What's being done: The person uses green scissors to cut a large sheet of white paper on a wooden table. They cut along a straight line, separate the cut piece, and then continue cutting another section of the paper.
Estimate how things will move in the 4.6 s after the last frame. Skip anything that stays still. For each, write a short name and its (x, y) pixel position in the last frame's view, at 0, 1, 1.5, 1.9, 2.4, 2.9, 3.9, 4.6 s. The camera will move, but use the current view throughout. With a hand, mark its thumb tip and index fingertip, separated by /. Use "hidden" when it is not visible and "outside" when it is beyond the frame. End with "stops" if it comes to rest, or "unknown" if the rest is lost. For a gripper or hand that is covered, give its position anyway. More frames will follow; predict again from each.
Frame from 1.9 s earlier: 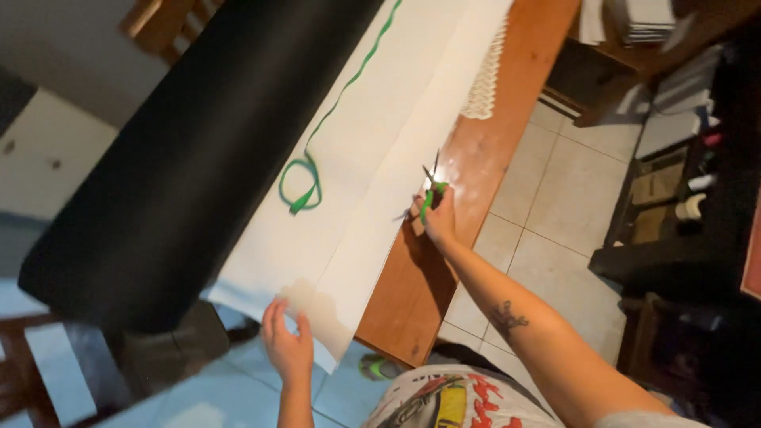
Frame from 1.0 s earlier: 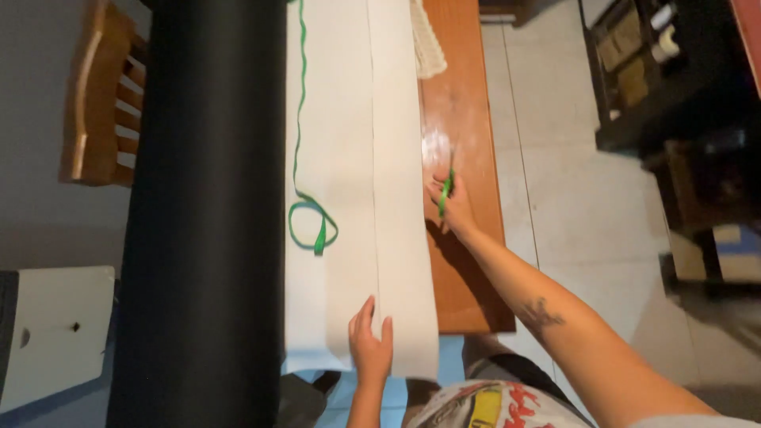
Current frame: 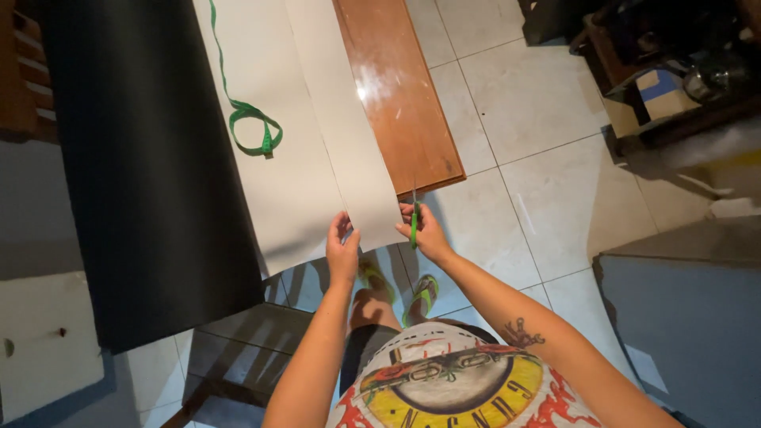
green-handled scissors: (415, 216) (409, 288) (379, 297) (366, 282) (364, 280) (363, 281) (362, 269) (358, 257)
left hand: (358, 232)/(343, 214) (344, 249)/(348, 252) (353, 248)/(354, 254) (351, 251)/(351, 257) (350, 252)/(350, 259) (353, 250)/(353, 257) (355, 255)/(355, 260) (358, 256)/(355, 264)
right hand: (394, 227)/(405, 212) (399, 302)/(408, 283) (359, 303)/(376, 326) (348, 285)/(361, 311) (349, 283)/(361, 308) (361, 291)/(361, 311) (360, 284)/(360, 301) (355, 275)/(359, 294)

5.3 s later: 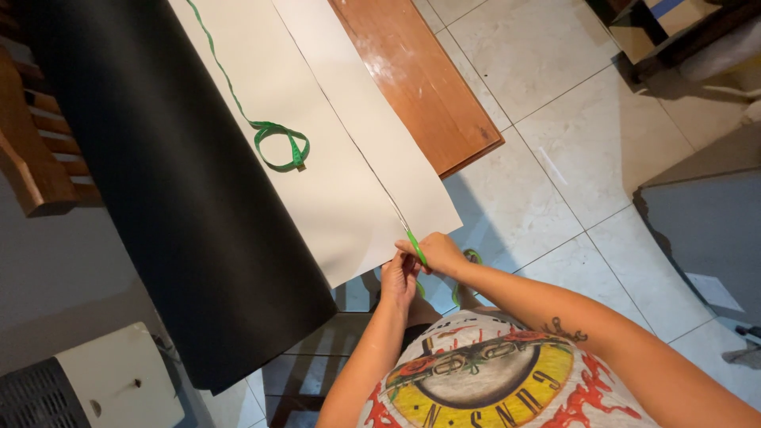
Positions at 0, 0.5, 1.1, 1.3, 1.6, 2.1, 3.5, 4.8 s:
green-handled scissors: (411, 238) (407, 231) (407, 227) (402, 221) (403, 223) (399, 215) (389, 207) (378, 191)
left hand: (410, 246)/(408, 252) (412, 245)/(409, 250) (412, 244)/(409, 247) (413, 245)/(409, 247) (414, 246)/(409, 246) (416, 245)/(409, 243) (381, 238)/(362, 210) (385, 255)/(373, 217)
right hand: (403, 245)/(417, 266) (389, 237)/(418, 263) (387, 233)/(415, 255) (384, 230)/(411, 252) (386, 230)/(412, 251) (380, 223)/(408, 246) (374, 213)/(397, 234) (375, 203)/(389, 225)

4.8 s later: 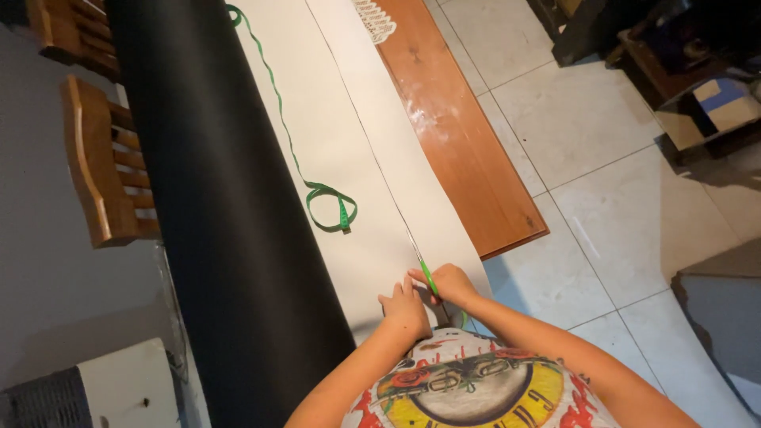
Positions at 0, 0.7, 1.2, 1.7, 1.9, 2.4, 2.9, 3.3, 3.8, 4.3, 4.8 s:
green-handled scissors: (424, 267) (418, 256) (416, 253) (412, 245) (410, 241) (409, 237) (408, 234) (407, 233) (403, 225) (400, 221) (396, 216)
left hand: (423, 333)/(414, 288) (419, 327)/(413, 289) (416, 329)/(414, 287) (413, 327)/(413, 287) (413, 327)/(413, 287) (424, 318)/(418, 276) (429, 321)/(422, 273) stops
right hand: (420, 279)/(432, 303) (400, 262)/(423, 291) (398, 256)/(421, 283) (394, 251)/(416, 276) (393, 247)/(413, 271) (394, 243)/(412, 262) (391, 238)/(410, 259) (389, 239)/(410, 261) (387, 230)/(406, 253) (379, 225)/(402, 245) (374, 217)/(398, 240)

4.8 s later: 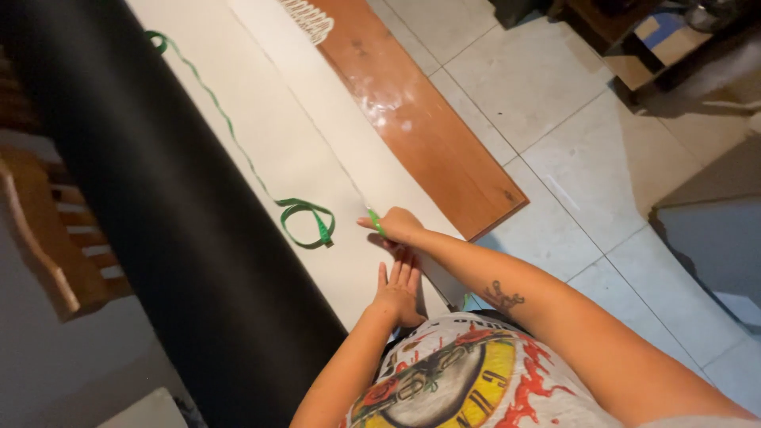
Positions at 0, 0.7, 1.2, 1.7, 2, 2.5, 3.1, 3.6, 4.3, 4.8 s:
green-handled scissors: (375, 219) (372, 209) (369, 206) (366, 205) (362, 195) (358, 187) (351, 183) (346, 179) (345, 172) (341, 166)
left hand: (427, 322)/(415, 268) (424, 323)/(417, 264) (425, 311)/(418, 261) (419, 253)/(406, 238) (424, 247)/(410, 251) (421, 247)/(409, 245) (419, 250)/(407, 249) (418, 248)/(409, 227) stops
right hand: (353, 226)/(382, 242) (355, 218)/(381, 235) (354, 212)/(375, 226) (349, 210)/(369, 225) (345, 201)/(370, 219) (335, 195)/(368, 217) (331, 187)/(359, 209) (328, 181)/(357, 202) (332, 179)/(354, 195) (327, 173)/(350, 190)

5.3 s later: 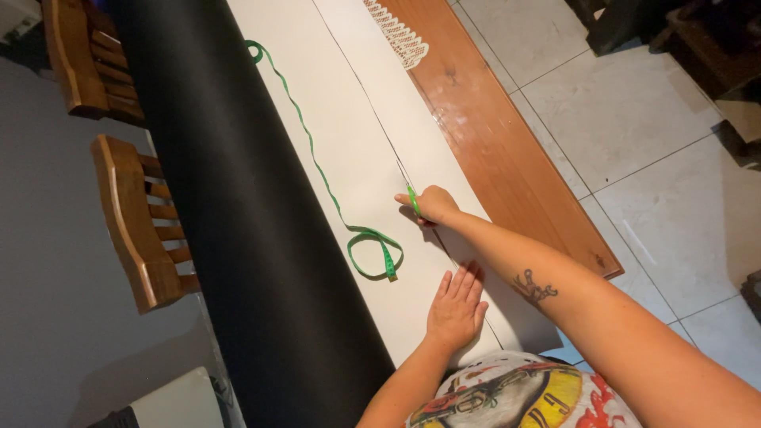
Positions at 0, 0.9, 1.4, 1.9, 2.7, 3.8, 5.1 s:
green-handled scissors: (411, 194) (405, 183) (409, 187) (405, 177) (394, 162) (387, 149) (382, 136)
left hand: (488, 303)/(481, 275) (486, 304)/(480, 273) (474, 256)/(455, 252) (467, 250)/(455, 238) (465, 253)/(458, 232) (466, 252)/(458, 233) (464, 253)/(458, 227)
right hand: (396, 198)/(417, 217) (389, 187)/(415, 207) (393, 192)/(412, 210) (388, 181)/(411, 201) (375, 167)/(401, 188) (371, 152)/(394, 172) (365, 140)/(389, 153)

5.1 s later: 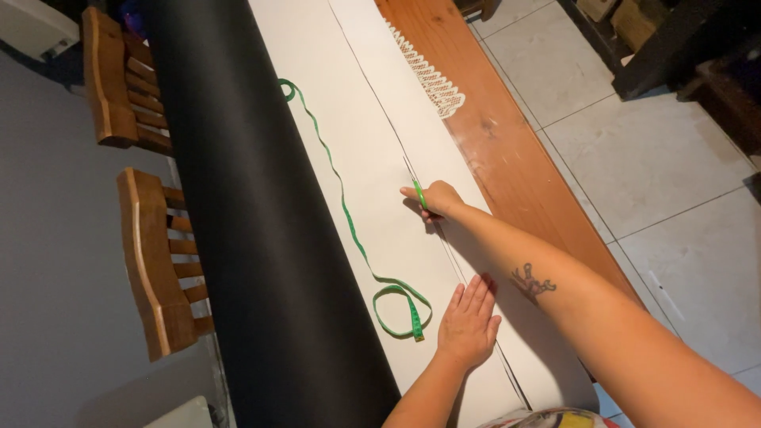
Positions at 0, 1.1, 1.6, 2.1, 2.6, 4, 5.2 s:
green-handled scissors: (419, 188) (404, 169) (402, 162) (398, 158) (395, 151) (388, 137) (382, 132)
right hand: (399, 190)/(424, 207) (386, 170)/(411, 189) (385, 166)/(412, 181) (381, 161)/(406, 178) (377, 153)/(402, 168) (370, 137)/(385, 155) (367, 135)/(390, 145)

